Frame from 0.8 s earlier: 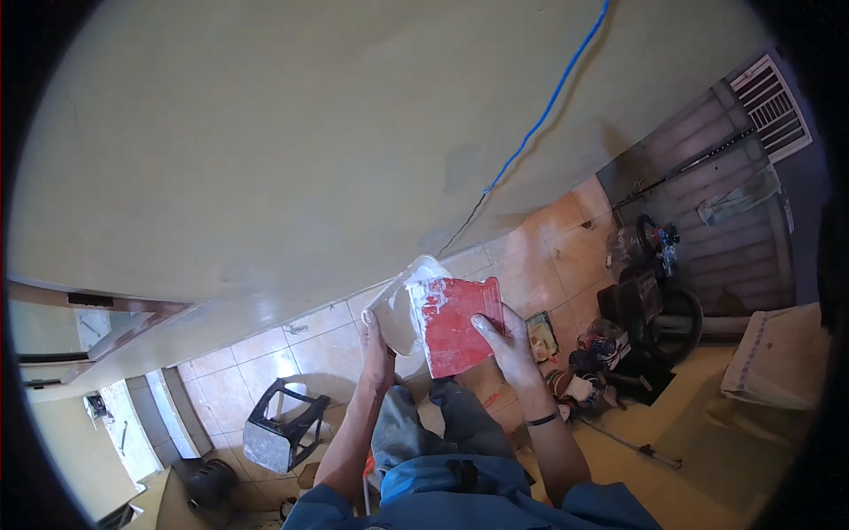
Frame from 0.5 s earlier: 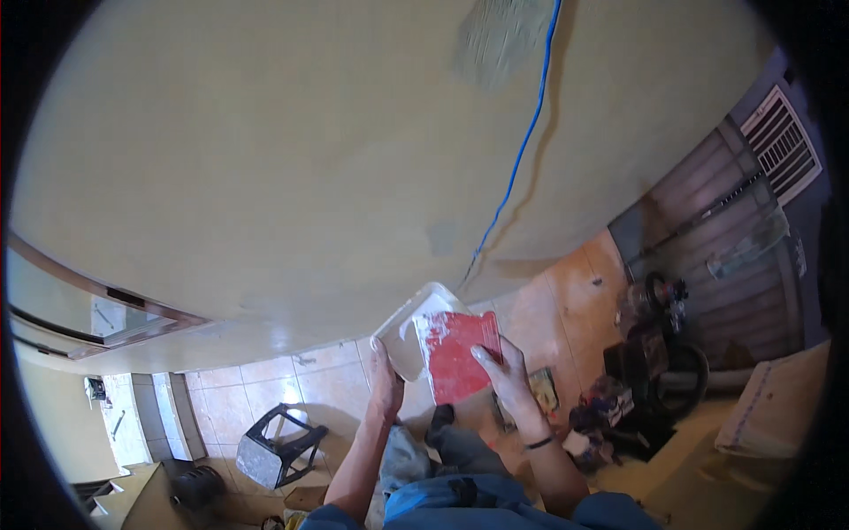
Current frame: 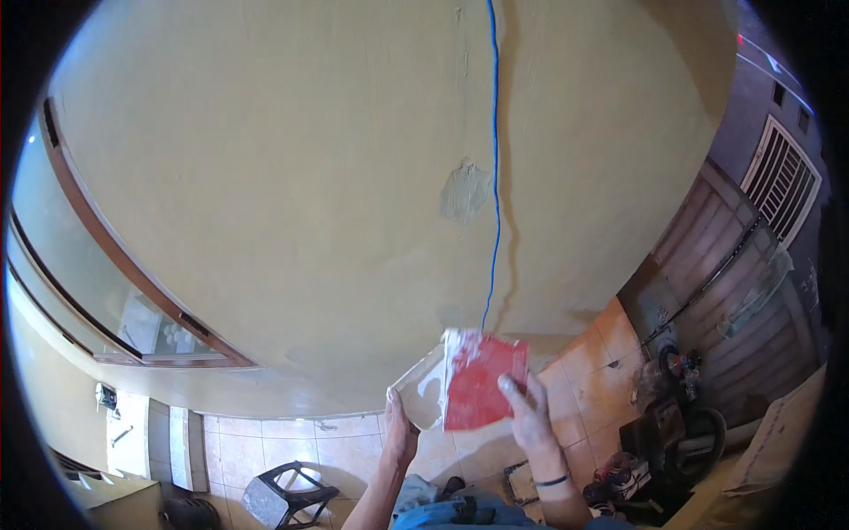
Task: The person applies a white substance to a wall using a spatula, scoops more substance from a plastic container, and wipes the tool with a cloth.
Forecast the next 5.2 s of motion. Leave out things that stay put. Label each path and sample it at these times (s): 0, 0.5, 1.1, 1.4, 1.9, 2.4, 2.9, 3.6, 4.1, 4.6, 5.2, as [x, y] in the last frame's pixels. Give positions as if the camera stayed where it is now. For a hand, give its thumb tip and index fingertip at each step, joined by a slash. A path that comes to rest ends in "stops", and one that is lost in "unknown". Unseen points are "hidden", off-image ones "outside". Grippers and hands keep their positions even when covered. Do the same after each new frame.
red plastic spatula: [483, 379] [521, 234] [546, 237] [527, 248] [519, 229] [497, 240] [554, 245] [537, 262] [542, 242] [515, 254] [558, 254]
plastic container of white putty: [427, 388] [422, 388] [416, 399] [416, 398] [408, 403] [404, 405] [420, 399] stops
left hand: [391, 388]/[416, 377] [372, 383]/[402, 376] [370, 377]/[400, 383] [372, 374]/[405, 381] [371, 379]/[401, 384] [376, 380]/[405, 385] [366, 381]/[397, 383] [365, 383]/[396, 385] [373, 387]/[402, 386] stops
right hand: [501, 380]/[497, 369] [521, 289]/[529, 264] [517, 283]/[536, 255] [508, 293]/[521, 276] [498, 270]/[517, 243] [473, 291]/[489, 269] [536, 279]/[540, 266] [551, 288]/[551, 275] [558, 261]/[559, 250] [510, 300]/[522, 278] [571, 273]/[575, 256]

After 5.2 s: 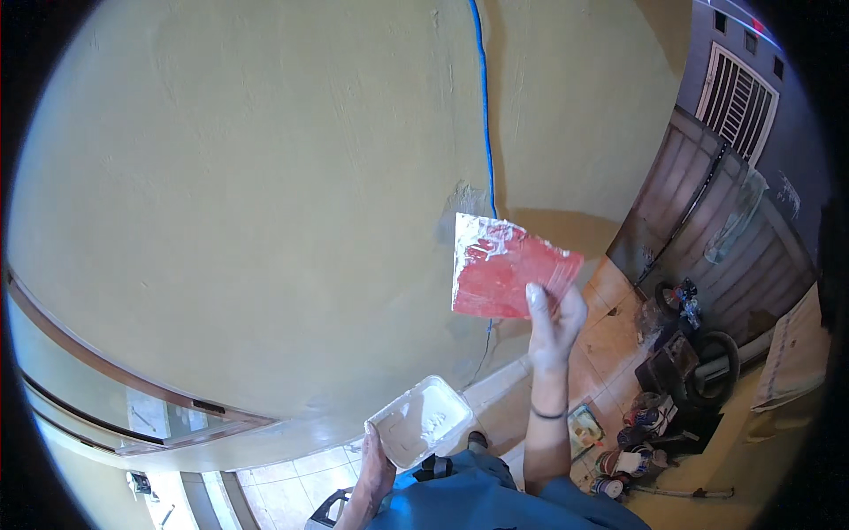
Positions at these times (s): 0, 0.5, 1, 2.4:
red plastic spatula: [511, 268] [497, 242] [483, 254] [479, 269]
plastic container of white putty: [421, 421] [421, 419] [420, 420] [401, 425]
left hand: [369, 423]/[397, 415] [368, 426]/[397, 415] [365, 422]/[394, 413] [352, 422]/[385, 414]
right hand: [529, 286]/[531, 264] [521, 245]/[523, 229] [474, 314]/[483, 289] [474, 310]/[480, 285]

